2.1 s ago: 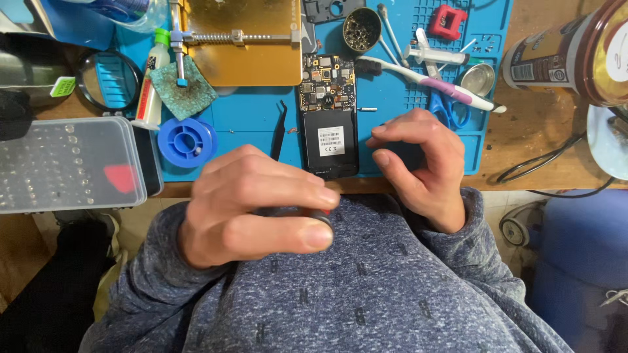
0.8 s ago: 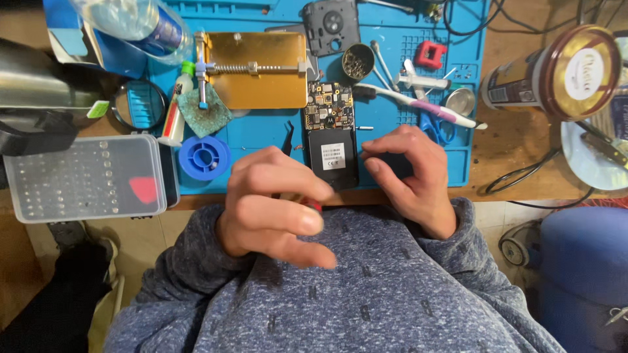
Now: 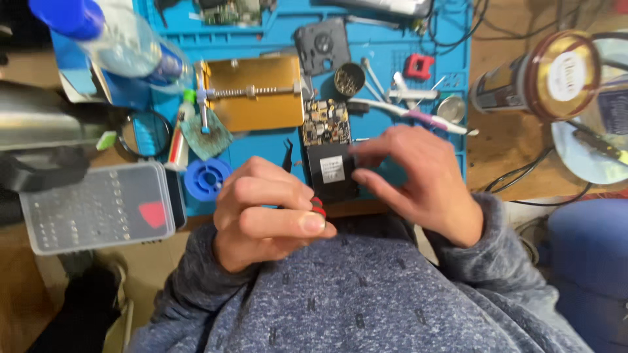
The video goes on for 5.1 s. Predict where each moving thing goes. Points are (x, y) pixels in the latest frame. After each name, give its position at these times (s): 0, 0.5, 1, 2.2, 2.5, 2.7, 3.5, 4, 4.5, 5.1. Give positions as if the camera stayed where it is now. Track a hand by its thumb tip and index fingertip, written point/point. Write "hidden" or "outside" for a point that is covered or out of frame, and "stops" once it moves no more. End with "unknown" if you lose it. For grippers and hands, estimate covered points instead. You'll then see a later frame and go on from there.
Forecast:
red and black precision screwdriver: (317, 207) (311, 215) (307, 218) (340, 205) (337, 206) (328, 210) (319, 218) (325, 204) (376, 194) (489, 143)
left hand: (335, 244)/(316, 222) (322, 234)/(308, 233) (326, 250)/(303, 232) (299, 221)/(295, 191) (280, 237)/(282, 221) (277, 259)/(258, 244) (293, 213)/(287, 217) (292, 206)/(291, 209) (298, 207)/(294, 212) (324, 197)/(319, 194)
right hand: (354, 169)/(353, 150) outside unknown

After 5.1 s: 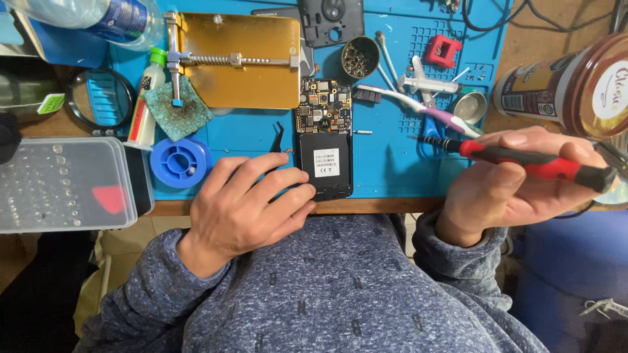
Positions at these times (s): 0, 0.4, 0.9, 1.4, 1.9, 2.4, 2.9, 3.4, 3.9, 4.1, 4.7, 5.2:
red and black precision screwdriver: (515, 159) (482, 155) (506, 153) (504, 120) (498, 155) (492, 161) (548, 156) (544, 160) (544, 167) (530, 174) (527, 170) (519, 173)
black curved tweezers: (276, 145) (276, 145) (276, 145) (276, 145) (272, 190) (264, 147) (293, 158) (369, 116) (405, 59) (405, 54) (402, 56) (404, 59)
opened smartphone with exposed circuit board: (325, 139) (325, 139) (317, 139) (312, 147) (325, 156) stops
left hand: (315, 193)/(309, 190) (313, 208)/(278, 216) (323, 195)/(299, 191) (309, 194)/(293, 197) (289, 161)/(291, 153) (236, 155)/(266, 130) (291, 157)/(305, 130) (388, 103)/(393, 103) (431, 47)/(437, 31) (433, 43)/(433, 27) (427, 41)/(425, 33) (423, 34)/(419, 42)
right hand: (516, 167)/(562, 153) (507, 174)/(540, 165) (522, 168)/(554, 166) (503, 159)/(540, 159) (535, 191)/(520, 165) (521, 186)/(532, 170) (543, 177)/(568, 194) (549, 188)/(566, 174) (570, 194)/(569, 186) (528, 183)/(567, 189) (530, 180)/(560, 186) (508, 178)/(555, 184)

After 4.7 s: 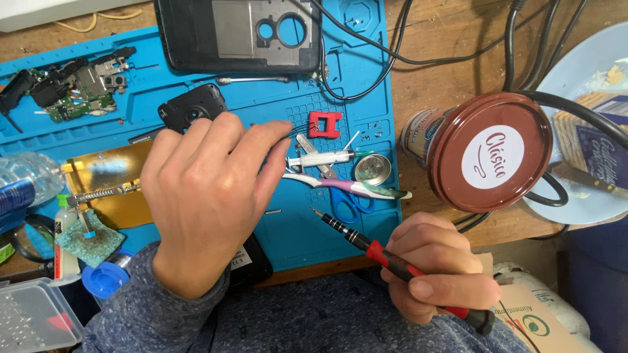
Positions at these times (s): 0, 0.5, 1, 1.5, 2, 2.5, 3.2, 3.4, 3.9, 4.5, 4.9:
red and black precision screwdriver: (398, 267) (396, 266) (394, 264) (397, 266) (394, 266) (394, 268) (403, 270) (399, 273) (397, 256) (383, 258) (348, 267)
black curved tweezers: (286, 135) (286, 141) (281, 155) (281, 150) (285, 147) (286, 146) (266, 212) (267, 250) (256, 248) stops
left hand: (291, 130)/(284, 126) (280, 129)/(276, 140) (270, 140)/(274, 156) (277, 139)/(276, 145) (286, 140)/(280, 137) (286, 137)/(280, 141) (266, 216)/(263, 211) (263, 255)/(258, 250) (249, 242)/(247, 251) (241, 237)/(246, 249) (248, 249)/(245, 246)
right hand: (401, 279)/(430, 285) (389, 270)/(426, 283) (410, 289)/(428, 281) (402, 278)/(430, 283) (383, 269)/(426, 285) (393, 277)/(426, 287) (425, 302)/(441, 289) (419, 308)/(429, 288) (411, 290)/(418, 266) (435, 328)/(403, 271) (395, 319)/(360, 271)

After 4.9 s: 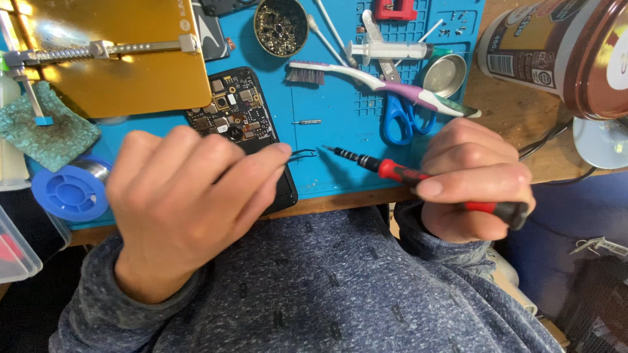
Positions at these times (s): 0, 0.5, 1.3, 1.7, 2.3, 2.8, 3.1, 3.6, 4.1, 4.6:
red and black precision screwdriver: (417, 179) (400, 185) (429, 211) (446, 213) (437, 216) (435, 217) (432, 217) (429, 211) (429, 202) (417, 178)
black curved tweezers: (290, 155) (246, 177) (255, 197) (247, 208) (253, 210) (253, 211) (254, 211) (262, 208) (264, 202) hidden
left hand: (285, 156)/(278, 154) (260, 164)/(253, 158) (306, 178)/(296, 175) (297, 186)/(301, 188) (298, 182)/(304, 191) (293, 174)/(305, 189) (294, 174)/(305, 188) (289, 168)/(304, 186) (296, 174)/(294, 175) (199, 208)/(225, 212)
right hand: (492, 232)/(426, 187) (471, 234)/(416, 193) (533, 272)/(474, 224) (557, 265)/(498, 224) (551, 270)/(487, 224) (548, 272)/(482, 225) (548, 271)/(482, 225) (532, 269)/(469, 215) (528, 262)/(470, 196) (503, 236)/(460, 180)

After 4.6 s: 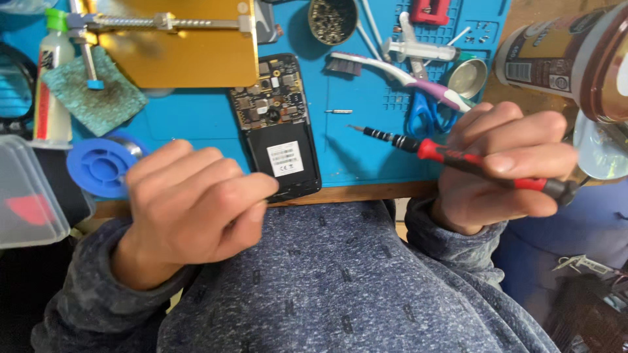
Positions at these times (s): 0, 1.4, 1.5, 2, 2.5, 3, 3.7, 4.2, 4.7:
red and black precision screwdriver: (456, 159) (421, 222) (418, 223) (415, 222) (411, 213) (427, 215) (441, 219) (432, 213) (437, 215)
black curved tweezers: hidden (240, 237) (241, 236) (244, 235) (246, 235) (238, 238) (277, 239) (275, 230) (258, 229)
left hand: (248, 176)/(267, 184) (273, 208)/(258, 193) (274, 208)/(257, 192) (277, 207)/(259, 193) (278, 208)/(257, 195) (278, 213)/(275, 192) (317, 207)/(315, 202) (310, 193)/(311, 196) (303, 210)/(306, 198)
right hand: (540, 208)/(496, 162) (464, 260)/(500, 236) (457, 264)/(497, 240) (453, 259)/(490, 239) (454, 246)/(485, 217) (485, 242)/(504, 209) (532, 236)/(521, 205) (507, 231)/(519, 200) (518, 242)/(520, 205)

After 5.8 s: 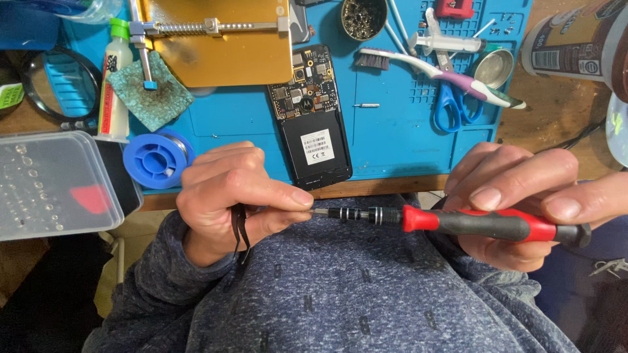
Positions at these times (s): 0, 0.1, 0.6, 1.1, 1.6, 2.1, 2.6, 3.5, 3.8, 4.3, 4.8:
red and black precision screwdriver: (449, 222) (449, 221) (451, 220) (443, 208) (464, 197) (441, 206) (427, 206) (395, 223) (389, 226) (394, 219) (408, 221)
black curved tweezers: (238, 220) (239, 220) (245, 221) (251, 218) (254, 208) (256, 202) (267, 201) (278, 199) stops
left hand: (303, 217)/(298, 197) (303, 218)/(299, 198) (312, 213)/(306, 194) (313, 210)/(308, 192) (307, 203)/(298, 167) (305, 187)/(300, 158) (313, 178)/(316, 164) (320, 173)/(323, 168) stops
right hand: (545, 249)/(551, 211) (546, 255)/(552, 212) (541, 259)/(543, 209) (476, 227)/(495, 197) (480, 238)/(525, 208) (444, 225)/(450, 189) (513, 220)/(427, 190) (409, 261)/(460, 280) (401, 257)/(453, 282) (422, 276)/(469, 268) (415, 262)/(487, 267)

